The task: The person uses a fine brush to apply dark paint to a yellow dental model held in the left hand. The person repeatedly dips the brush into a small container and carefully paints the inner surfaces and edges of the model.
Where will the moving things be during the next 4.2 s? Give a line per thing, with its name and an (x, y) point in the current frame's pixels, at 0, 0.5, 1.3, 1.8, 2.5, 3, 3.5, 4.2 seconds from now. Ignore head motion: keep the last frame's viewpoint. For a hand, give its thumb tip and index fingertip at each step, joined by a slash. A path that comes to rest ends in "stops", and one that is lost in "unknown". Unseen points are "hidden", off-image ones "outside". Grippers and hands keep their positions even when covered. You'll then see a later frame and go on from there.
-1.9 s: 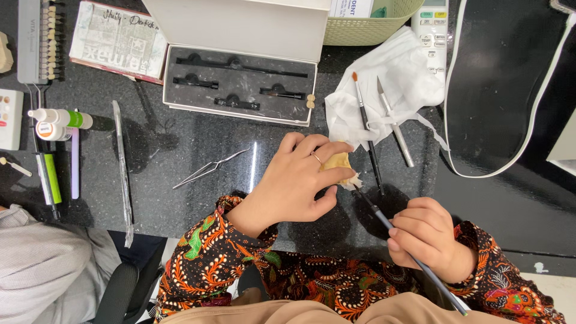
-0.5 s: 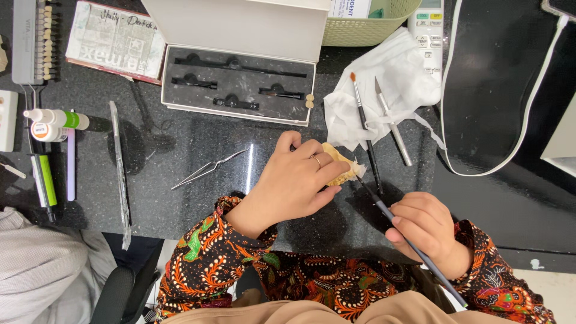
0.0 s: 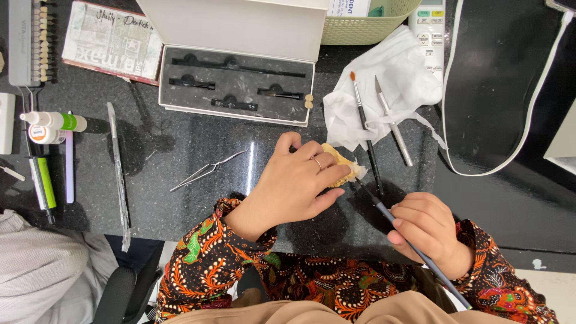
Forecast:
long gray-handled fine brush: (414, 244) (412, 241) (408, 239) (408, 238) (422, 238) (428, 238) (425, 234) (431, 230)
right hand: (382, 232)/(396, 217) (383, 230)/(395, 215) (377, 230)/(390, 214) (379, 226)/(390, 213) (395, 219)/(400, 213) (403, 221)/(410, 213) (402, 219)/(408, 209) (408, 216)/(413, 208)

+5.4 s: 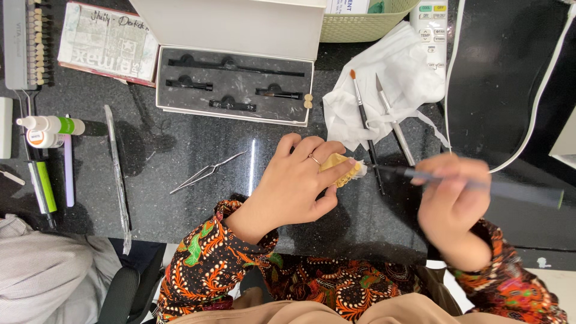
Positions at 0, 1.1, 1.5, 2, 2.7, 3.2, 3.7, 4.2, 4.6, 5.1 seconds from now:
long gray-handled fine brush: (463, 181) (394, 99) (450, 102) (433, 212) (394, 239) (408, 233) (426, 208) (427, 214) (428, 216) (451, 195)
left hand: (332, 187)/(349, 165) (323, 174)/(343, 145) (326, 179)/(344, 153) (329, 190)/(343, 171) (327, 186)/(337, 169) (327, 187)/(337, 171) stops
right hand: (454, 177)/(442, 172) (387, 93)/(381, 112) (435, 99)/(423, 116) (405, 203)/(412, 190) (364, 238)/(379, 212) (378, 231)/(386, 207) (396, 202)/(398, 190) (405, 204)/(403, 194) (408, 207)/(407, 195) (440, 191)/(429, 182)

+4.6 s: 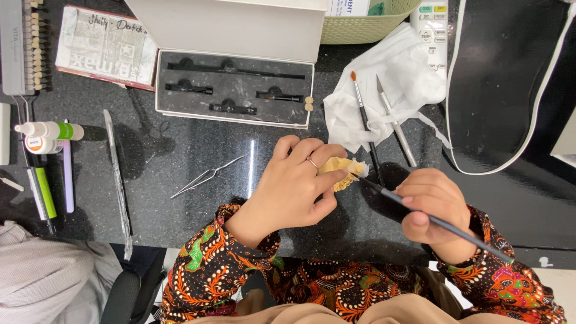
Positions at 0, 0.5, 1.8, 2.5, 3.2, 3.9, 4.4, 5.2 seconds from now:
long gray-handled fine brush: (431, 218) (454, 196) (445, 165) (445, 162) (444, 154) (518, 109) outside outside
left hand: (330, 193)/(342, 174) (330, 188)/(342, 174) (330, 187)/(347, 167) (329, 189)/(348, 168) (328, 189)/(350, 166) (313, 173)/(330, 155) (276, 171)/(275, 157) (255, 152)/(247, 132)
right hand: (410, 209)/(409, 197) (442, 193)/(432, 183) (443, 159)/(428, 162) (443, 155)/(429, 159) (443, 146)/(427, 156) (552, 106)/(512, 101) outside outside

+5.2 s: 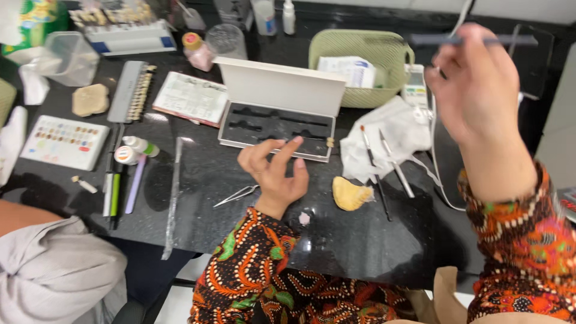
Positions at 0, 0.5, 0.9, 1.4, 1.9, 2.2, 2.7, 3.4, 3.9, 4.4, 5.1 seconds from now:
long gray-handled fine brush: (450, 40) (463, 147) (457, 160) (436, 198) (433, 192) (432, 191) (436, 190) (437, 193) (438, 191) (436, 191) (427, 164)
left hand: (299, 159)/(299, 141) (304, 156)/(302, 140) (313, 161)/(314, 144) (334, 174)/(344, 161) (335, 174)/(344, 163) (336, 175)/(346, 166) (336, 175)/(346, 167) stops
right hand: (474, 43)/(464, 48) (461, 144)/(462, 145) (474, 159)/(464, 165) (436, 198)/(435, 195) (436, 190)/(432, 187) (437, 188)/(432, 187) (441, 187)/(436, 187) (441, 190)/(437, 188) (445, 188)/(441, 186) (444, 189)/(440, 187) (436, 160)/(428, 163)

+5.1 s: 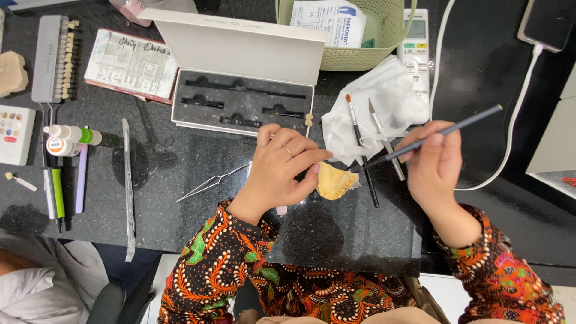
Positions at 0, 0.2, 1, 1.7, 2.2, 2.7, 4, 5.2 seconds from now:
long gray-handled fine brush: (423, 141) (416, 135) (372, 115) (375, 113) (384, 112) (428, 163) (431, 151) (385, 259)
left hand: (316, 164)/(328, 157) (318, 169)/(331, 158) (327, 178)/(337, 158) (327, 177)/(336, 162) (327, 177)/(334, 163) (327, 178)/(334, 162) (327, 179)/(338, 161) (329, 203)/(350, 146)
right hand: (434, 137)/(423, 139) (420, 129)/(407, 132) (374, 100)/(365, 116) (376, 99)/(368, 114) (395, 99)/(383, 114) (431, 159)/(432, 155) (432, 153)/(430, 145) (364, 257)/(379, 240)

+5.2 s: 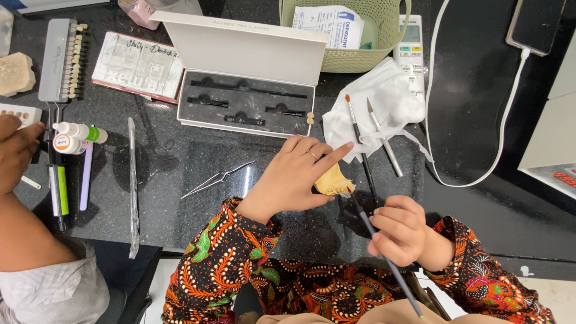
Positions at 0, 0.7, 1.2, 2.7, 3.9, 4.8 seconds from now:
long gray-handled fine brush: (385, 252) (429, 184) (450, 206) (413, 222) (409, 221) (415, 207)
yellow dental model: (332, 181) (337, 183) (337, 181) (334, 166) (335, 167) (337, 170)
left hand: (331, 200)/(351, 143) (338, 207)/(350, 141) (339, 203)/(350, 141) (339, 188)/(346, 186) (337, 194)/(338, 193) (332, 194)/(331, 161)
right hand: (365, 251)/(379, 234) (425, 187)/(421, 180) (439, 205)/(444, 190) (399, 212)/(399, 208) (393, 213)/(393, 208) (403, 203)/(399, 201)

